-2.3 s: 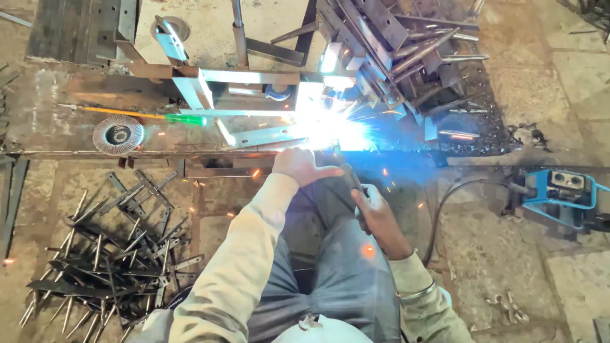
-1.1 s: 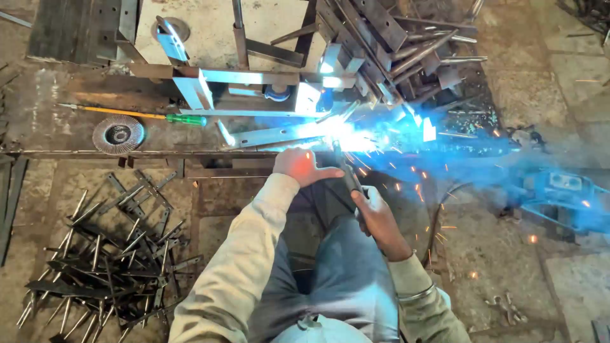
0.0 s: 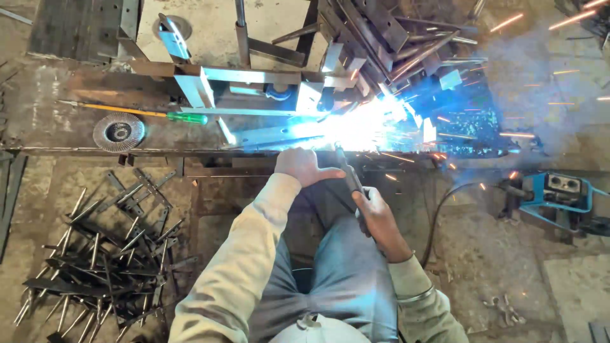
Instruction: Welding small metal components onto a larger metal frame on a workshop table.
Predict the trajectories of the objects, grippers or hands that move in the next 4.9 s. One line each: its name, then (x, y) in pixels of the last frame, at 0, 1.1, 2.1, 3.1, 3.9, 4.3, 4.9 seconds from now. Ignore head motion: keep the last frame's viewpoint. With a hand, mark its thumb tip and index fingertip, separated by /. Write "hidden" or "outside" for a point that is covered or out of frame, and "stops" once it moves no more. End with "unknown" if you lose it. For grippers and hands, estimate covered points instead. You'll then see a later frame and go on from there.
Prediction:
MIG welding torch: (351, 178) (371, 175) (319, 188) (315, 188) (310, 189) (274, 190) (261, 188)
left hand: (344, 177)/(307, 169) (305, 183)/(298, 168) (296, 166)/(279, 150) (292, 168)/(277, 155) (279, 166)/(273, 159) (257, 180)/(262, 191) (253, 187)/(260, 190)
right hand: (355, 192)/(355, 192) (382, 165)/(374, 169) (320, 201)/(319, 211) (316, 206)/(311, 203) (315, 205)/(310, 208) (278, 204)/(281, 210) (266, 204)/(273, 207)

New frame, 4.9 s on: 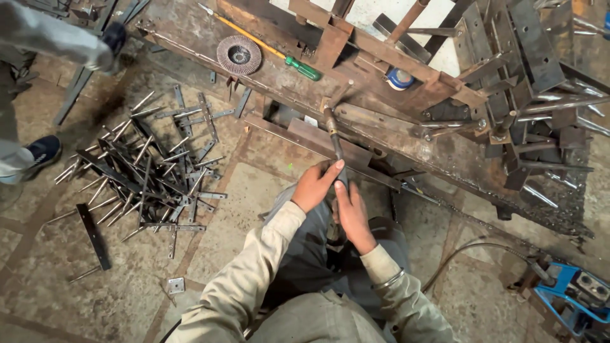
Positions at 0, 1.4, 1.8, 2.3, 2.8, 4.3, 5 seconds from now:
MIG welding torch: (340, 167) (342, 169) (343, 171) (341, 169) (341, 170) (342, 171) (385, 192)
right hand: (338, 184)/(338, 188) (341, 187)/(338, 188) (340, 185)/(335, 192) (340, 184)/(335, 189) (340, 185)/(334, 191) (342, 186)/(336, 191) (377, 206)/(369, 205)

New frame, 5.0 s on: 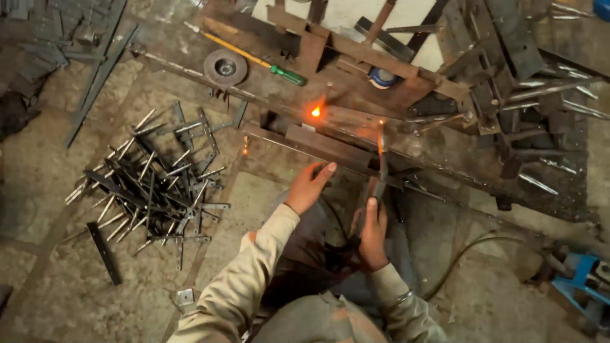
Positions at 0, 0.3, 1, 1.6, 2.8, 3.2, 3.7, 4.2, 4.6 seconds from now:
MIG welding torch: (379, 186) (396, 205) (377, 197) (379, 196) (354, 197) stops
flat steel bracket with two pins: (362, 121) (362, 121) (346, 129) hidden (136, 199) stops
flat steel bracket with two pins: hidden hidden hidden hidden hidden hidden (442, 102) (449, 113) (457, 114)
left hand: (332, 166)/(330, 166) (315, 115)/(304, 105) (303, 94)/(291, 96) (204, 196)/(200, 205) (259, 118)/(254, 107) (464, 131)/(450, 120) (426, 125)/(423, 101) (438, 130)/(432, 126) (447, 122)/(449, 108)
right hand: (372, 201)/(365, 201) (379, 221)/(380, 207) (362, 214)/(359, 208) (363, 206)/(364, 199) (346, 212)/(353, 204) (350, 209)/(347, 210) stops

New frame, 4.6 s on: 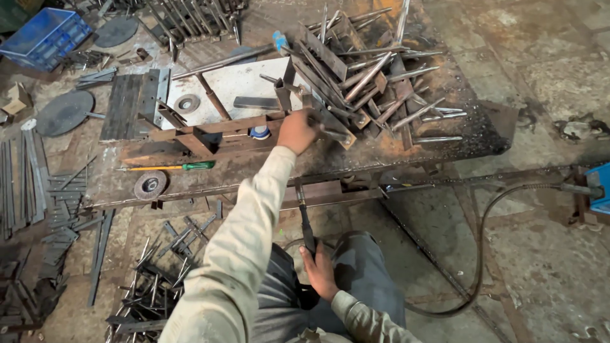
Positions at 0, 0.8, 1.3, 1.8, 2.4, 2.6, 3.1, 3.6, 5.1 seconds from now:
MIG welding torch: (307, 232) (312, 232) (314, 232) (316, 231) (320, 229) stops
flat steel bracket with two pins: (329, 124) (321, 118) (315, 83) (260, 104) (251, 185) (236, 180) (256, 163) (261, 159) (224, 220)
left hand: (323, 134)/(319, 123) (256, 114)/(278, 123) (249, 68)/(271, 81) (261, 21)/(260, 63) (167, 156)/(177, 171) (173, 164)/(178, 180) (195, 135)/(196, 139) (225, 162)/(211, 159) (165, 193)/(172, 213)
right hand: (302, 248)/(308, 247) (306, 248)/(314, 242) (307, 249)/(316, 240) (310, 249)/(318, 243) (311, 243)/(320, 237) (311, 242)/(325, 234) (309, 244)/(316, 238) (310, 242)/(319, 235) (314, 245)/(322, 238)

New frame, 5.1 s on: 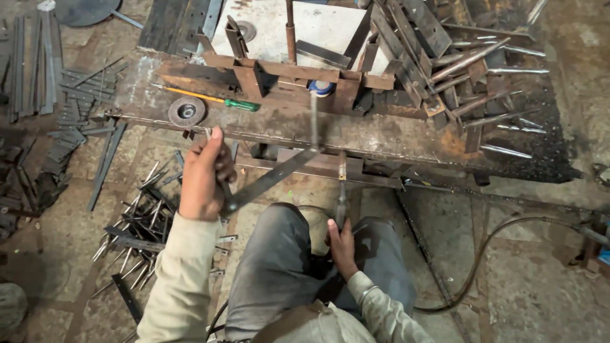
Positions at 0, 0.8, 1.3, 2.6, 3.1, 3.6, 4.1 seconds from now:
MIG welding torch: (341, 204) (346, 206) (342, 203) (328, 199) (287, 165) stops
flat steel bracket with two pins: (272, 177) (300, 122) (308, 126) (288, 125) stops
left hand: (216, 131)/(217, 155) (382, 95)/(368, 99) (310, 133)/(299, 122) (282, 161)/(273, 155) (279, 161)/(290, 168) stops
right hand: (330, 220)/(337, 215) (335, 222)/(341, 214) (332, 221)/(342, 215) (328, 221)/(328, 215) (285, 174)/(286, 183) stops

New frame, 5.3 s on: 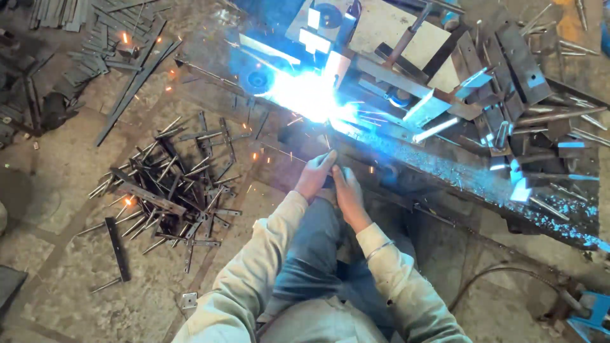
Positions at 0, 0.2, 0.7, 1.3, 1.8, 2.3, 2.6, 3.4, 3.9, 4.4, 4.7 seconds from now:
right hand: (336, 168)/(336, 171) (336, 168)/(335, 166) (338, 167)/(333, 178) (337, 168)/(332, 177) (338, 167)/(332, 177) (339, 168)/(334, 179) (340, 169)/(336, 168) (339, 170)/(334, 179) (341, 169)/(338, 171) (341, 170)/(336, 182) (341, 172)/(336, 184)

